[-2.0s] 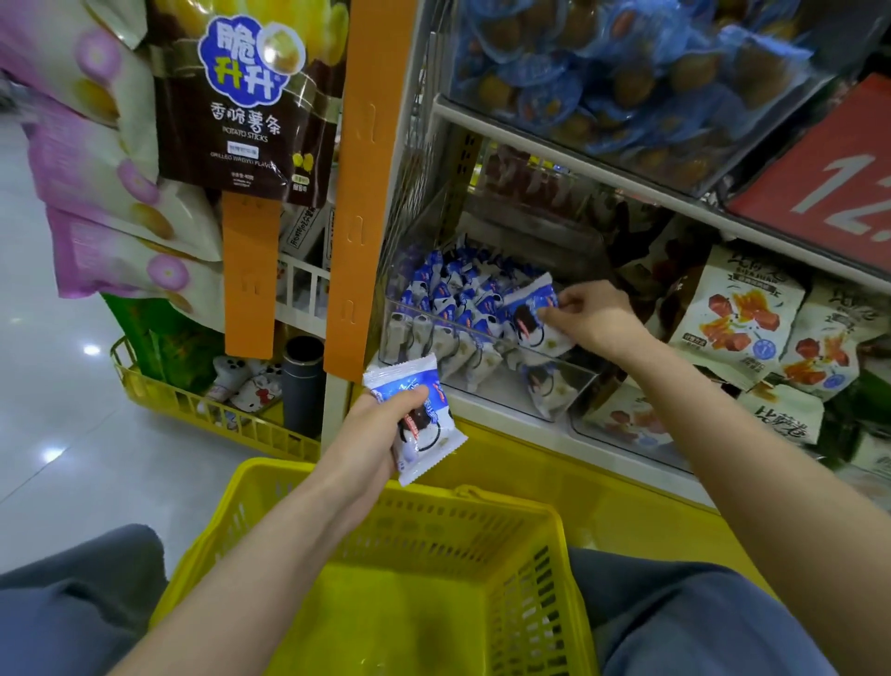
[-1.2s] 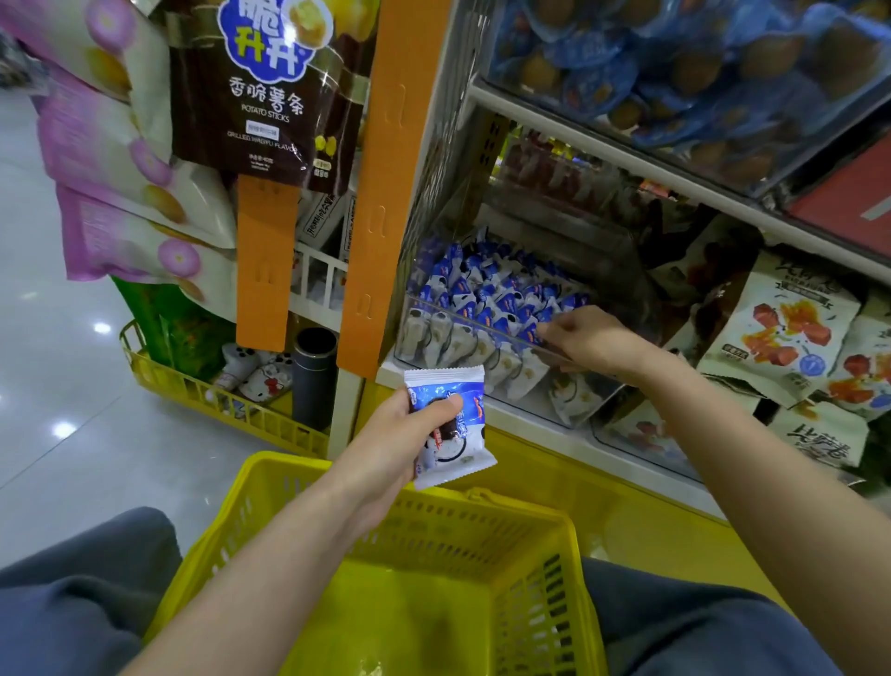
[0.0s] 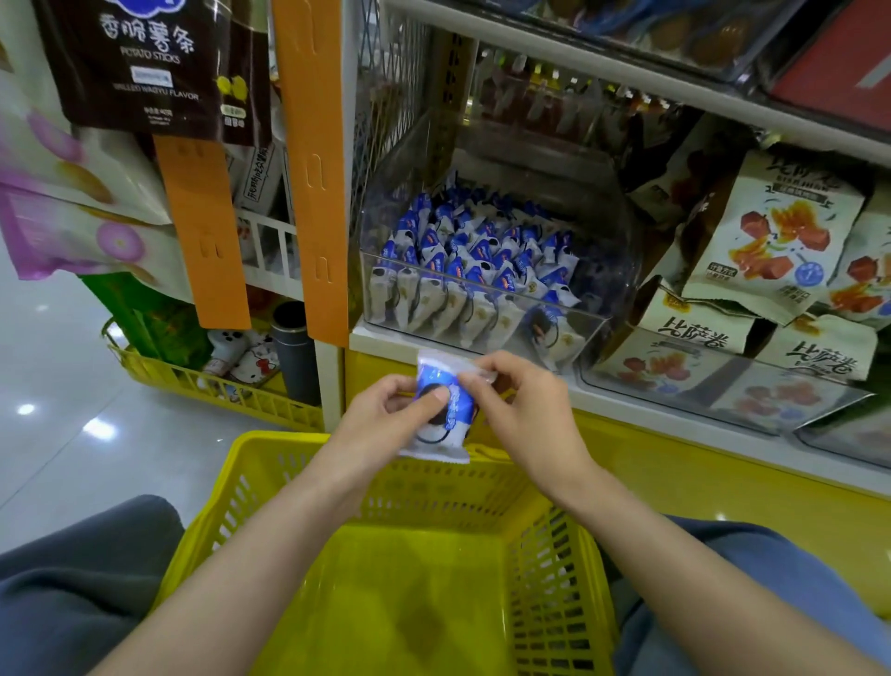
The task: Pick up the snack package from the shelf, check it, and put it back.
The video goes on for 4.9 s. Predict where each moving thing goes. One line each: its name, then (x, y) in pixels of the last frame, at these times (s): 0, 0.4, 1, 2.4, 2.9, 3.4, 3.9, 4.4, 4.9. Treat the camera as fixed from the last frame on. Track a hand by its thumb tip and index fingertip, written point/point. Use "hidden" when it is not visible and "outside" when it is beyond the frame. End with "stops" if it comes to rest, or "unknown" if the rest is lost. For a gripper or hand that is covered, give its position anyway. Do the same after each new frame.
blue and white cookie packet: (444, 407) (433, 391) (433, 429) (432, 388) (442, 394) (436, 407) (445, 404) (436, 389) (444, 408)
left hand: (447, 391)/(444, 390) (385, 363)/(395, 369) (427, 379)/(428, 388) (432, 385)/(412, 355) (422, 399)/(431, 358) (418, 385)/(415, 366) (428, 404)/(434, 366) (408, 355)/(441, 365) (447, 362)/(463, 382)
right hand: (462, 371)/(463, 385) (449, 419)/(444, 396) (433, 390)/(432, 388) (440, 392)/(427, 390) (434, 394)/(446, 391) (419, 410)/(428, 393) (435, 402)/(436, 381) (423, 402)/(448, 332) (469, 368)/(471, 382)

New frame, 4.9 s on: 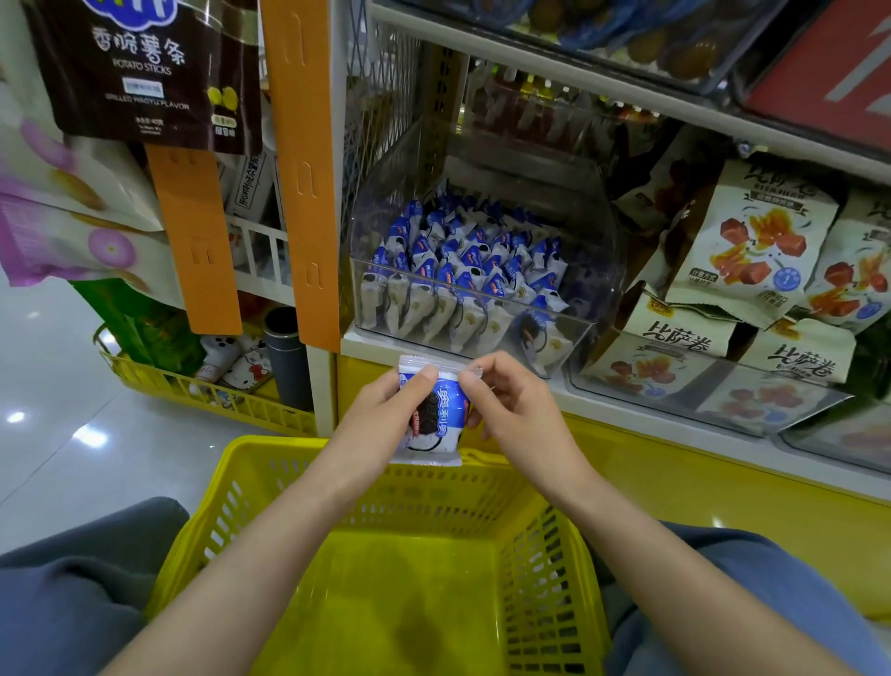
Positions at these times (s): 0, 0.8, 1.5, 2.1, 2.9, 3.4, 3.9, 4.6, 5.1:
blue and white cookie packet: (432, 411) (435, 327) (427, 325) (424, 325) (529, 237) (545, 300) (542, 326) (535, 328) (529, 329)
blue and white cookie packet: (546, 339) (546, 339) (533, 331) (420, 333) (402, 342) (401, 344) (407, 347) (429, 373) (440, 417)
left hand: (435, 366)/(451, 385) (436, 324)/(432, 312) (427, 318)/(415, 306) (410, 298)/(450, 302) (429, 321)/(435, 309) (430, 323)/(431, 307) (434, 325)/(434, 313) (429, 337)/(447, 338) (439, 373)/(443, 393)
right hand: (457, 372)/(459, 385) (512, 264)/(512, 253) (512, 296)/(528, 298) (446, 288)/(450, 291) (551, 200)/(543, 220) (536, 259)/(551, 271) (514, 282)/(529, 300) (465, 313)/(464, 302) (444, 384)/(443, 388)

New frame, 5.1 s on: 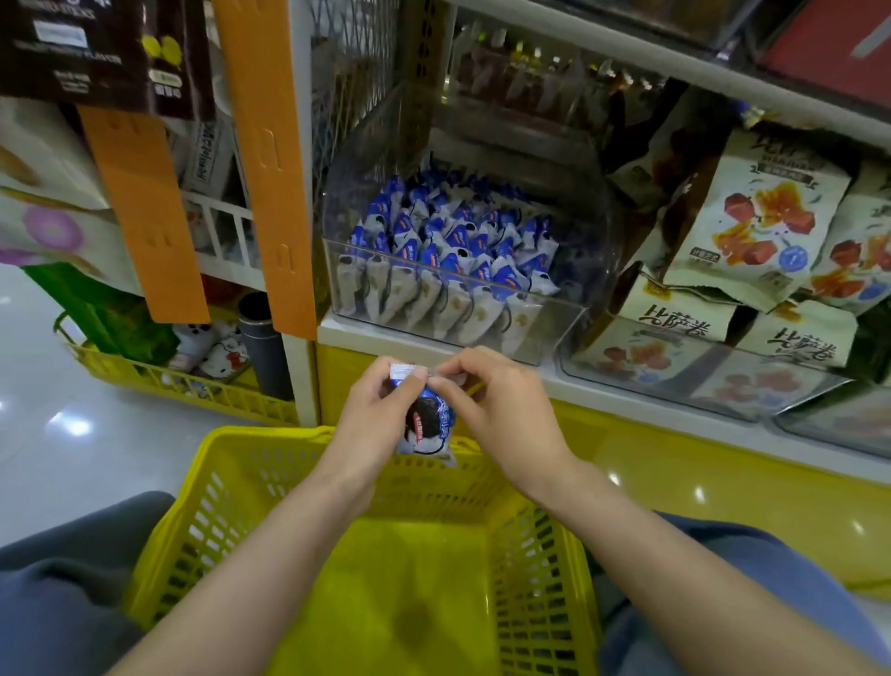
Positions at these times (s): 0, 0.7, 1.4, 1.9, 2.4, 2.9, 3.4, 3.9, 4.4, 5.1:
blue and white cookie packet: (423, 414) (422, 361) (396, 373) (421, 412) (429, 419) (408, 355) (430, 362) (427, 382) (426, 388) (418, 399)
left hand: (423, 364)/(427, 385) (404, 349)/(397, 340) (372, 328)/(374, 345) (411, 358)/(420, 365) (422, 369)/(428, 376) (398, 345)/(423, 350) (427, 362)/(411, 341) (404, 379)/(418, 351) (410, 366)/(422, 353) (409, 349)/(422, 362)
right hand: (429, 376)/(428, 381) (447, 391)/(443, 367) (427, 403)/(435, 384) (430, 373)/(429, 378) (428, 375)/(427, 379) (427, 398)/(422, 386) (447, 358)/(429, 355) (428, 375)/(423, 342) (421, 384)/(421, 347) (436, 367)/(431, 370)

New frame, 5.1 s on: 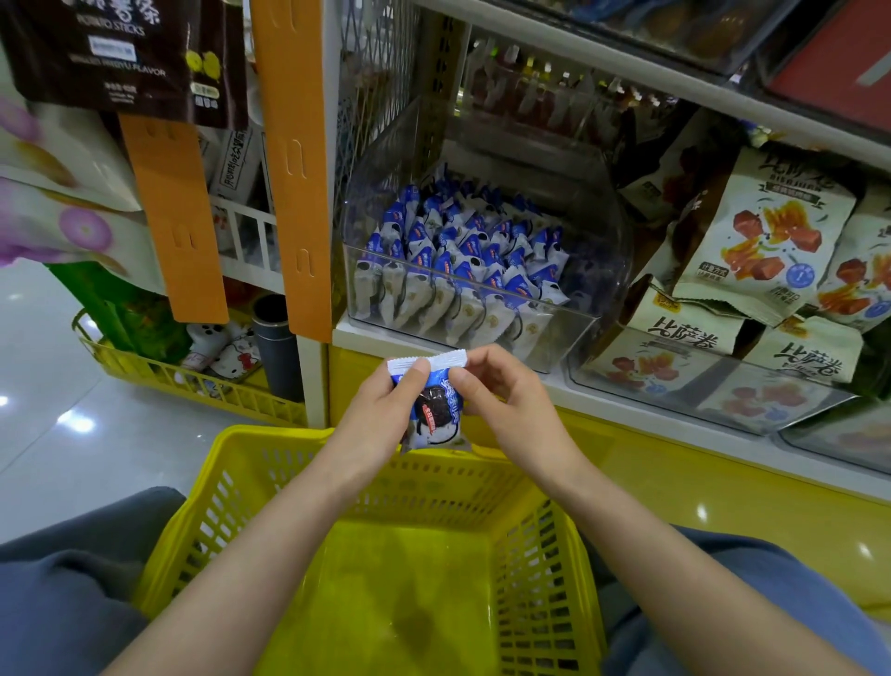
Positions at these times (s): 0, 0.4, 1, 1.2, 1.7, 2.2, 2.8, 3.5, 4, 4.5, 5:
blue and white cookie packet: (430, 401) (420, 383) (569, 244) (564, 268) (548, 280) (547, 307) hidden hidden hidden hidden hidden
blue and white cookie packet: hidden hidden hidden hidden hidden hidden (401, 212) (404, 208) (432, 286) (427, 435) (429, 465)
left hand: (423, 353)/(436, 366) (414, 341)/(422, 344) (474, 261)/(467, 252) (468, 272)/(459, 277) (455, 261)/(449, 269) (447, 261)/(447, 264) (399, 282)/(413, 250) (402, 268)/(412, 238) (372, 299)/(394, 312) (433, 411)/(440, 394) (427, 409)/(442, 424)
right hand: (449, 370)/(444, 373) (429, 396)/(435, 361) (569, 231)/(571, 199) (551, 253)/(556, 230) (537, 269)/(547, 246) (523, 273)/(531, 284) (417, 205)/(411, 197) (408, 172)/(407, 181) (472, 263)/(474, 261) (454, 393)/(451, 374) (432, 415)/(434, 419)

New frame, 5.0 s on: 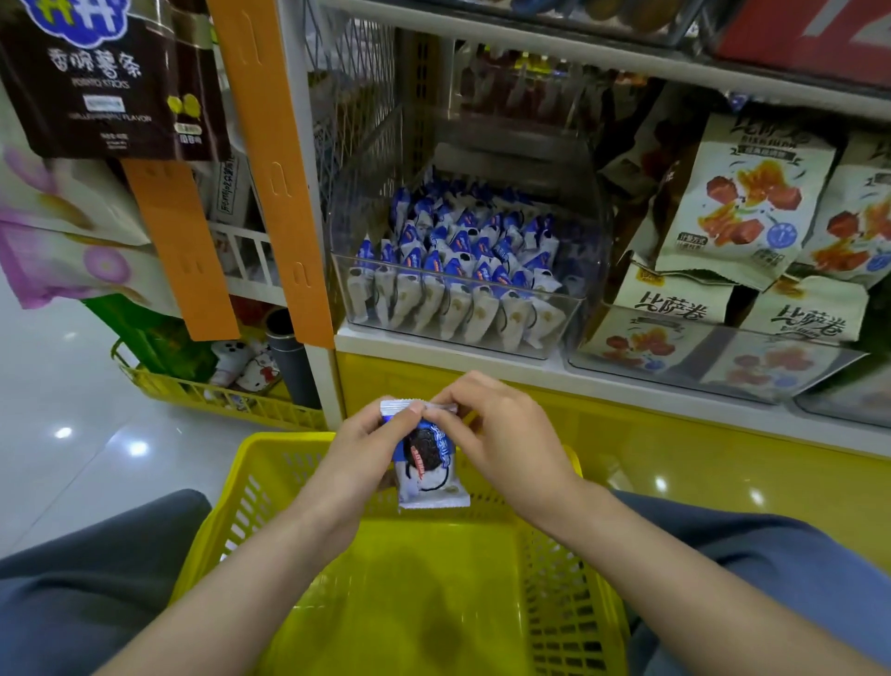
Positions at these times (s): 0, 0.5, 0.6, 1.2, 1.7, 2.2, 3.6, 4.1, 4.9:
blue and white cookie packet: (425, 454) (422, 400) (415, 407) (429, 448) (408, 381) (428, 392) (427, 407) (423, 440) (424, 390)
left hand: (421, 402)/(436, 415) (379, 380)/(390, 385) (370, 375)/(382, 389) (418, 389)/(422, 412) (396, 366)/(422, 379) (422, 390)/(414, 364) (417, 382)/(437, 378) (416, 385)/(434, 408) (402, 378)/(407, 377)
right hand: (422, 406)/(427, 410) (446, 413)/(450, 397) (435, 440)/(449, 399) (417, 405)/(422, 406) (419, 420)/(419, 415) (436, 386)/(423, 394) (408, 404)/(441, 367) (428, 388)/(428, 395) (434, 383)/(444, 392)

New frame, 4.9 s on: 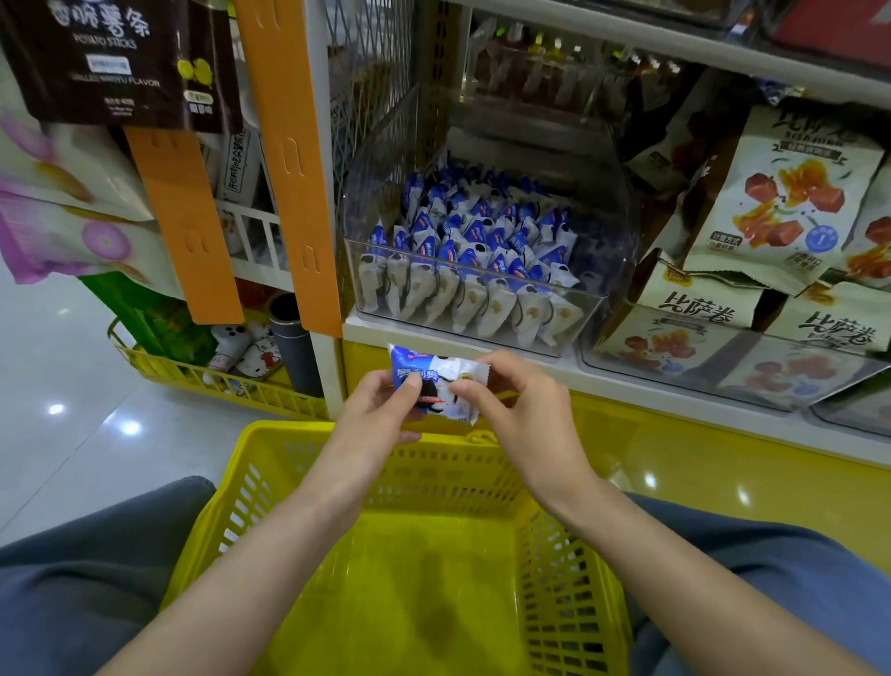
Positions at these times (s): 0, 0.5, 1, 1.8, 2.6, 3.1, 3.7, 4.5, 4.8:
blue and white cookie packet: (437, 385) (440, 415) (356, 319) (336, 318) (372, 319) (430, 170) (409, 211) hidden hidden
blue and white cookie packet: hidden hidden (412, 204) (429, 161) (332, 331) (317, 316) (330, 312) (393, 382) (410, 401)
left hand: (415, 372)/(419, 370) (460, 428)/(451, 404) (365, 304)/(361, 291) (333, 287)/(338, 289) (343, 307)/(362, 279) (318, 284)/(324, 274) (328, 274)/(334, 267) (389, 340)/(388, 345) (401, 340)/(395, 372)
right hand: (449, 379)/(460, 389) (426, 371)/(418, 372) (418, 209)/(427, 212) (430, 127)/(440, 121) (372, 295)/(358, 302) (430, 156)/(453, 152) (393, 213)/(422, 222) (392, 333)/(387, 344) (406, 359)/(407, 369)

